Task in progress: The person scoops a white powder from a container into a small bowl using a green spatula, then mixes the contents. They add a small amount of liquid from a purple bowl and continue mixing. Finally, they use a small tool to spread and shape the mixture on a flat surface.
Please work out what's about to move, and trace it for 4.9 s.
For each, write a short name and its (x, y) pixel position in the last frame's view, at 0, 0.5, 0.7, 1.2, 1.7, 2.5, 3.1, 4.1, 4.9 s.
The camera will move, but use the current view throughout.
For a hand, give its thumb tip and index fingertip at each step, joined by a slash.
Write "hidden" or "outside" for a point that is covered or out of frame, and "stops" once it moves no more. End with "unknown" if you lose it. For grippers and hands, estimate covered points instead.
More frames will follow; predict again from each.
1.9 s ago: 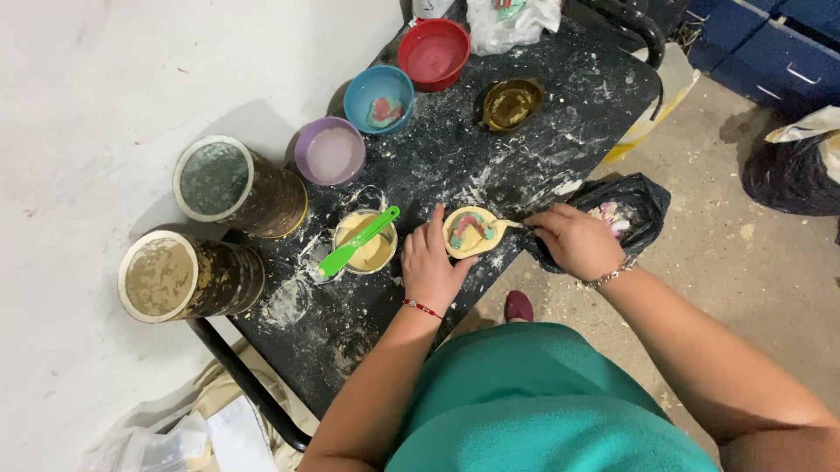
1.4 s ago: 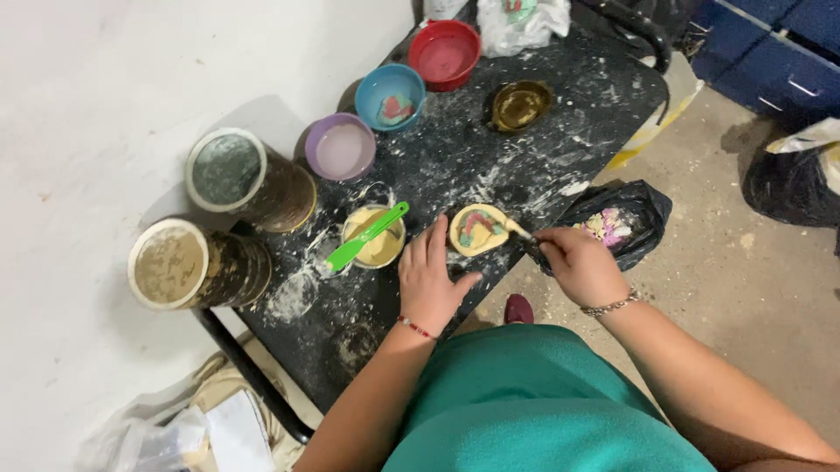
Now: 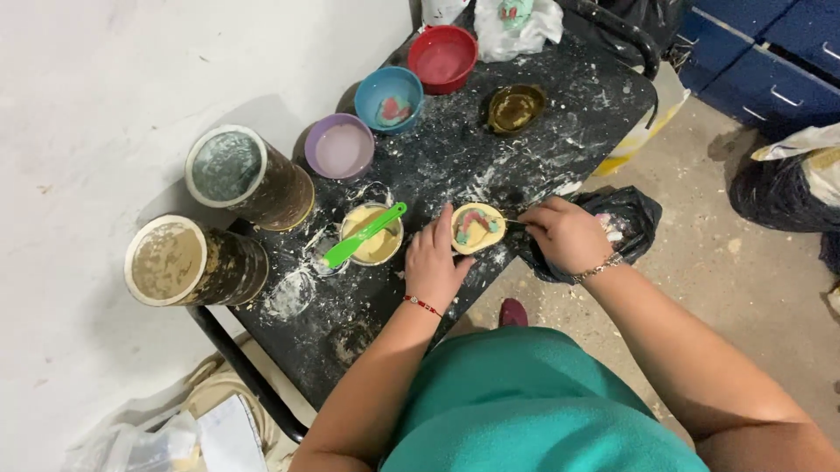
small metal spatula: (514, 220) (516, 246) (507, 257) (498, 237) (500, 240) (497, 254) (502, 245) (532, 216) (533, 191)
left hand: (470, 263)/(446, 204) (483, 258)/(448, 208) (484, 265)/(445, 209) (470, 300)/(437, 245) (467, 303)/(439, 251) (466, 300)/(442, 253) (467, 300)/(451, 261) (491, 271)/(437, 202) (493, 280)/(424, 210)
right hand: (527, 231)/(523, 219) (532, 264)/(527, 253) (520, 269)/(514, 260) (515, 253)/(507, 241) (516, 255)/(510, 242) (512, 265)/(504, 256) (518, 248)/(514, 242) (532, 229)/(522, 244) (537, 204)/(526, 214)

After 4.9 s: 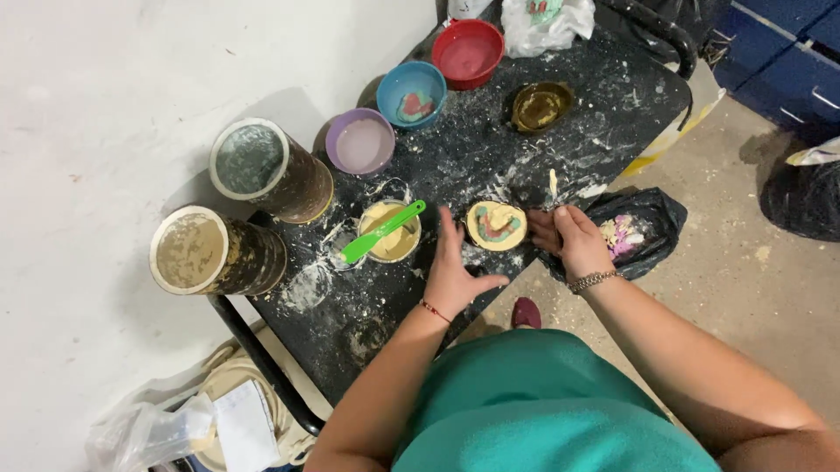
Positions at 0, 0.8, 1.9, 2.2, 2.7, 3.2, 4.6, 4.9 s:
small metal spatula: (554, 193) (518, 204) (540, 194) (529, 205) (513, 211) (510, 212) (523, 193) (514, 198)
left hand: (508, 283)/(441, 209) (479, 231)/(469, 219) (475, 228)/(462, 216) (466, 240)/(470, 227) (464, 248)/(473, 228) (465, 246)/(473, 226) (465, 253)/(468, 211) (468, 254)/(472, 213)
right hand: (557, 206)/(545, 216) (508, 225)/(515, 216) (521, 213)/(528, 208) (518, 226)/(523, 218) (503, 231)/(512, 218) (506, 232)/(515, 219) (515, 222)/(522, 214) (510, 220)/(516, 215)

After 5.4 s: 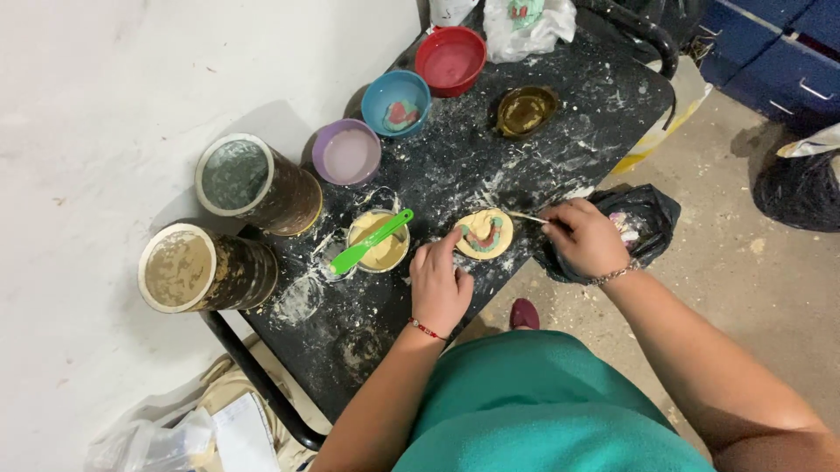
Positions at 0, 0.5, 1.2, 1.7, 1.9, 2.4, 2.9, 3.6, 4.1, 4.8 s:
small metal spatula: (532, 218) (524, 225) (517, 258) (408, 250) (412, 248) (513, 261) (515, 251) (532, 236) (403, 249) (410, 244)
left hand: (454, 271)/(457, 232) (456, 281)/(458, 241) (438, 289)/(433, 250) (414, 264)/(364, 202) (410, 260)/(363, 202) (474, 318)/(467, 285) (468, 315)/(465, 291) (467, 315)/(464, 293) (418, 250)/(359, 201) (413, 249)/(361, 198)
right hand: (542, 228)/(543, 217) (539, 232)/(534, 223) (533, 267)/(528, 259) (416, 256)/(416, 250) (430, 249)/(432, 252) (528, 272)/(525, 259) (526, 259)/(523, 251) (546, 242)/(544, 234) (418, 248)/(419, 249) (430, 245)/(430, 247)

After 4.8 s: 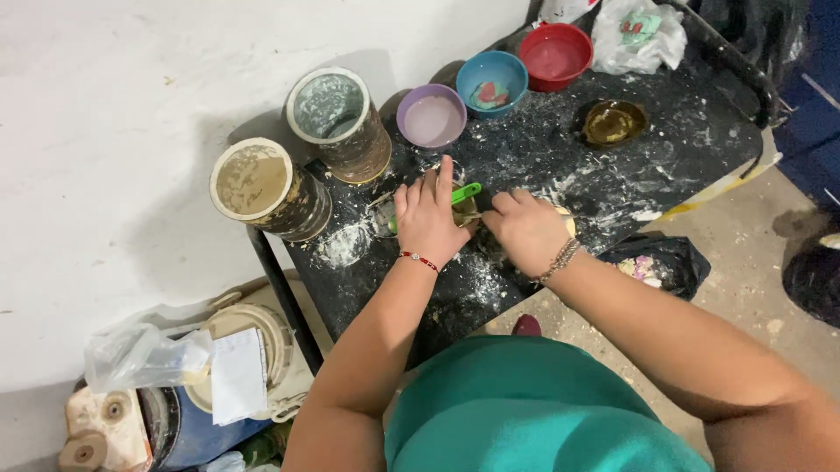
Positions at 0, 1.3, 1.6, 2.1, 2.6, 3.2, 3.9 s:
small metal spatula: (476, 216) (589, 248) (590, 262) (525, 237) (504, 209) (563, 261) (565, 258)
left hand: (476, 222)/(445, 158) (552, 260)/(540, 192) (568, 264)/(549, 195) (471, 247)/(434, 173) (475, 240)/(439, 167) (516, 308)/(519, 290) (513, 301)/(515, 289)
right hand: (496, 222)/(495, 224) (604, 262)/(602, 253) (602, 274)/(601, 265) (541, 245)/(537, 236) (527, 219)/(521, 211) (575, 277)/(573, 266) (577, 273)/(576, 263)

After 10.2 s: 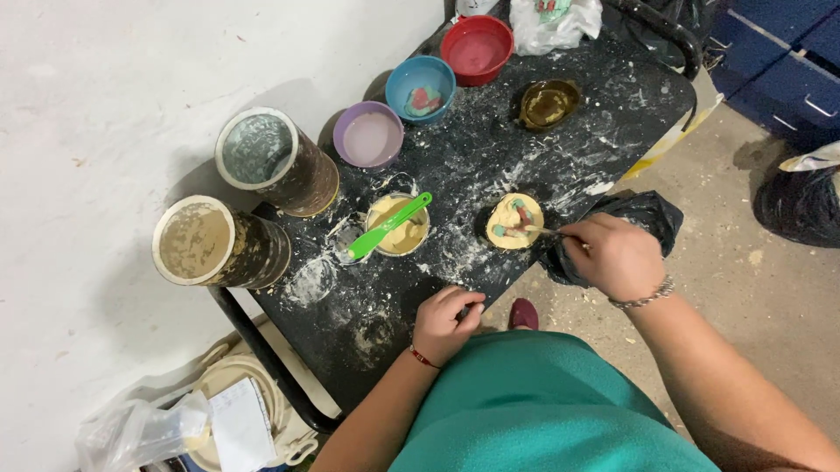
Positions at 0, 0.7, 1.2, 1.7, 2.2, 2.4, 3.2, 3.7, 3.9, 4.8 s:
round flask with yellow plaster and dental model: (514, 222) (514, 222) (514, 222) (514, 222) (514, 222) (514, 222) (526, 218) (535, 220) (534, 219) (527, 221)
small metal spatula: (545, 232) (553, 243) (452, 233) (435, 228) (520, 163) (568, 201) (557, 225) (562, 245) (557, 251) (440, 238)
left hand: (480, 305)/(482, 299) (483, 305)/(487, 299) (430, 254)/(380, 195) (432, 237)/(386, 178) (440, 249)/(389, 180) (493, 270)/(490, 214) (522, 252)/(504, 193) (543, 257)/(517, 191) (544, 268)/(516, 197) (425, 245)/(382, 181)
right hand: (565, 243)/(566, 235) (570, 254)/(568, 245) (477, 244)/(467, 233) (452, 234)/(454, 230) (539, 178)/(537, 168) (581, 213)/(580, 200) (575, 239)/(571, 228) (574, 261)/(571, 248) (567, 266)/(564, 254) (463, 248)/(459, 249)

